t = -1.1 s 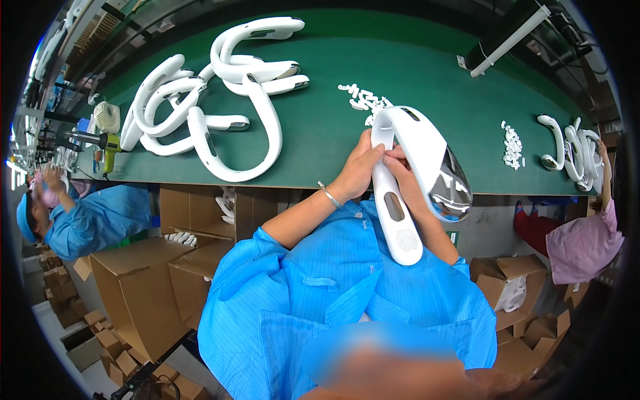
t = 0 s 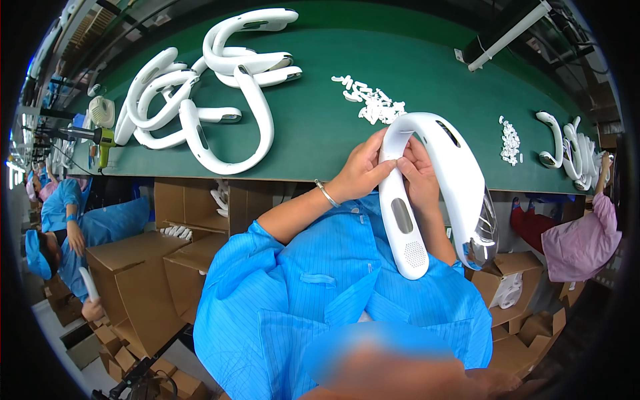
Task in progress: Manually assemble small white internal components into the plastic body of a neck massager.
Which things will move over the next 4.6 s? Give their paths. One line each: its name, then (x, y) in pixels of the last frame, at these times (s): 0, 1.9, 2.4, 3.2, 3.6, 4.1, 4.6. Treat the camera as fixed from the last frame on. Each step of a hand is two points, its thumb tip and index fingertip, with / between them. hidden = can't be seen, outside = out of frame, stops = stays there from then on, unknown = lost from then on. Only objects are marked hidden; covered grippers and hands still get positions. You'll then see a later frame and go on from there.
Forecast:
white U-shaped neck massager: (408, 123) (441, 120) (447, 118) (451, 112) (439, 104) (437, 105) (439, 124)
small white plastic insert: hidden (495, 117) (486, 118) (455, 123) (444, 123) (429, 127) hidden
left hand: (394, 166)/(398, 131) (446, 128)/(442, 133) (452, 130)/(448, 116) (449, 129)/(450, 111) (437, 126)/(438, 109) (429, 136)/(431, 113) (434, 142)/(435, 120)
right hand: (402, 164)/(405, 138) (502, 121)/(500, 119) (490, 122)/(487, 113) (460, 134)/(462, 132) (445, 135)/(448, 123) (438, 134)/(436, 128) (442, 142)/(442, 136)

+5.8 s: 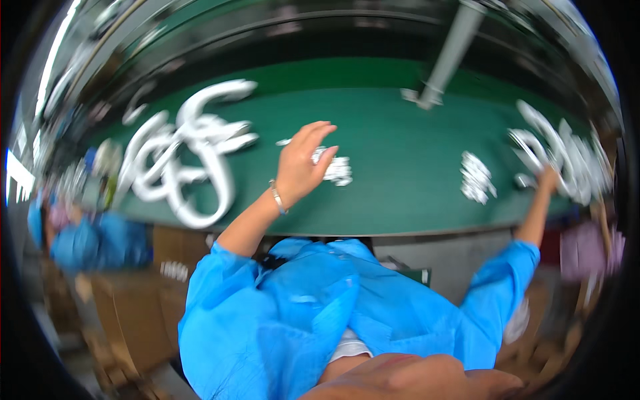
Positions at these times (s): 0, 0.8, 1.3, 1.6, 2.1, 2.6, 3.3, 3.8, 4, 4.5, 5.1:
white U-shaped neck massager: hidden (234, 232) (226, 232) (207, 246) (186, 230) (269, 174) (290, 174) (277, 156) (285, 159) (303, 138) (278, 142)
white U-shaped neck massager: (190, 112) (190, 112) (196, 123) (195, 139) (178, 145) (179, 139) stops
white U-shaped neck massager: (199, 151) (199, 151) (199, 151) (208, 167) (193, 168) stops
small white plastic insert: hidden hidden hidden hidden hidden hidden (340, 157) (343, 152) (333, 157) (320, 171) (316, 175)
left hand: (332, 152)/(333, 130) (270, 218)/(257, 209) (258, 234)/(245, 222) (249, 240)/(231, 232) (241, 230)/(216, 218) (224, 160)/(278, 154) (287, 161)/(308, 163) (289, 168)/(299, 159) (302, 172)/(301, 152) (319, 181)/(318, 160) (315, 183)/(324, 173)
right hand: (543, 170)/(547, 169) (279, 81)/(266, 57) (219, 108)/(203, 98) (213, 117)/(202, 112) (202, 139)/(200, 120) (298, 108)/(304, 105) (347, 163)/(344, 158) (349, 153)/(347, 154) (341, 160)/(337, 157) (332, 173)/(330, 167) (327, 173)/(324, 172)

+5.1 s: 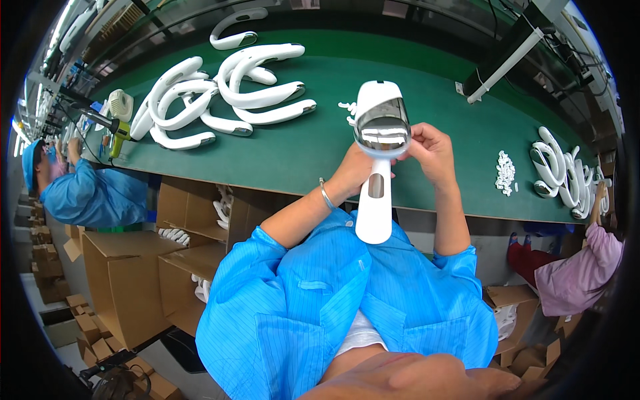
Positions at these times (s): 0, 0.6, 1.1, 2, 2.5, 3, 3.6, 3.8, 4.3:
white U-shaped neck massager: (378, 95) (396, 102) (398, 114) (416, 110) (435, 150) (445, 145) (455, 140) (454, 143) (448, 152)
small white plastic insert: hidden hidden hidden hidden (495, 150) (470, 143) (451, 155) (449, 159) (441, 163)
left hand: (387, 147)/(393, 141) (386, 154)/(386, 132) (391, 156)/(392, 133) (396, 160)/(393, 131) (446, 131)/(444, 129) (453, 148)/(451, 139) (457, 163)/(456, 143) (452, 167)/(453, 145) (447, 171)/(449, 148)
right hand: (406, 140)/(402, 138) (394, 154)/(386, 145) (392, 156)/(394, 153) (409, 153)/(407, 139) (502, 155)/(498, 148) (475, 151)/(472, 147) (459, 168)/(454, 161) (458, 167)/(453, 162) (451, 172)/(450, 165)

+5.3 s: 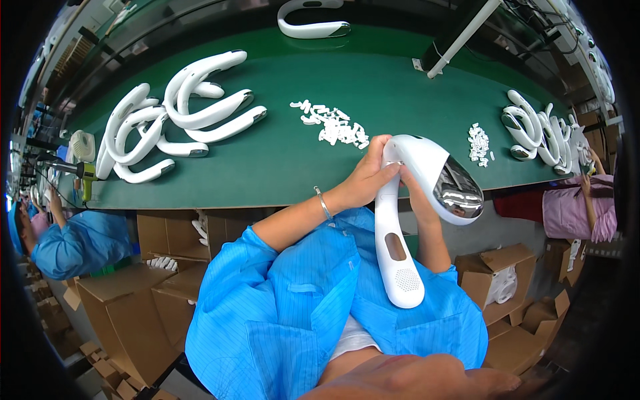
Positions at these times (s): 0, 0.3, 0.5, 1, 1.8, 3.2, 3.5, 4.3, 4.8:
white U-shaped neck massager: (397, 146) (405, 154) (400, 155) (411, 161) (477, 131) hidden hidden hidden hidden
white U-shaped neck massager: (282, 22) (282, 22) (282, 22) (282, 22) (282, 22) (389, 53) (366, 77) (421, 151) (416, 147)
small white plastic insert: hidden hidden hidden hidden hidden hidden (479, 120) (395, 122) (388, 140)
left hand: (399, 168)/(398, 143) (401, 172)/(405, 153) (402, 180)/(407, 162) (406, 184)/(411, 155) (444, 112)/(448, 96) (349, 54)/(357, 57) (339, 72)/(349, 72) (389, 140)/(387, 119) (389, 149)/(390, 129)
right hand: (412, 178)/(414, 158) (415, 165)/(421, 144) (430, 167)/(414, 154) (420, 186)/(414, 177) (473, 148)/(474, 130) (475, 132)/(473, 129) (482, 125)/(483, 123) (400, 134)/(402, 130) (398, 155)/(399, 148)

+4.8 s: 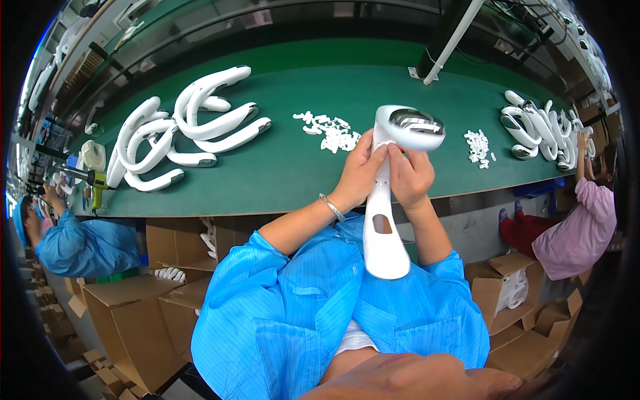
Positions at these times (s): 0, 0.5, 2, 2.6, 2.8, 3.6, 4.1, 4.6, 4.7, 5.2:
white U-shaped neck massager: (384, 125) (387, 149) (336, 152) (336, 126) (345, 125) (371, 111) (363, 114) (369, 113) (366, 110) (373, 121)
small white plastic insert: hidden hidden hidden hidden (371, 127) (357, 155) (364, 157) stops
left hand: (387, 154)/(388, 134) (386, 167)/(386, 140) (344, 174)/(348, 175) (341, 161)/(341, 149) (350, 158)/(351, 146) (359, 161)/(364, 146) (358, 157)/(369, 153) (352, 152)/(367, 154) (348, 151)/(366, 154) (353, 156)/(368, 151)
right hand: (396, 158)/(396, 151) (396, 164)/(405, 145) (373, 129)/(371, 125) (374, 135)/(370, 132) (376, 130)/(372, 128) (366, 164)/(363, 157) (371, 162)/(371, 150) (371, 168)/(366, 150) (376, 167)/(369, 152) (368, 166)/(370, 160)

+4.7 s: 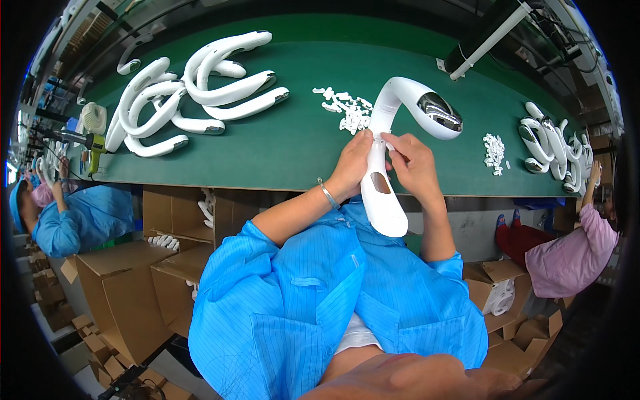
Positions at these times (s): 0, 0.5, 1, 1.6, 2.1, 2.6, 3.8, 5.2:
white U-shaped neck massager: (190, 78) (190, 78) (190, 78) (190, 78) (190, 78) (190, 78) (166, 72) (380, 104)
white U-shaped neck massager: (390, 95) (396, 107) (398, 122) (412, 122) (536, 116) (562, 151) hidden hidden
left hand: (369, 135)/(386, 141) (373, 141)/(389, 138) (380, 155)/(388, 138) (394, 156)/(399, 141) (425, 122)/(428, 104) (282, 89)/(281, 78) (176, 82)/(165, 85) (381, 104)/(385, 109)
right hand: (395, 155)/(390, 139) (387, 154)/(390, 147) (390, 158)/(394, 145) (406, 172)/(404, 158) (518, 153)/(517, 151) (562, 165)/(562, 167) (498, 148)/(498, 145) (410, 116)/(403, 111)

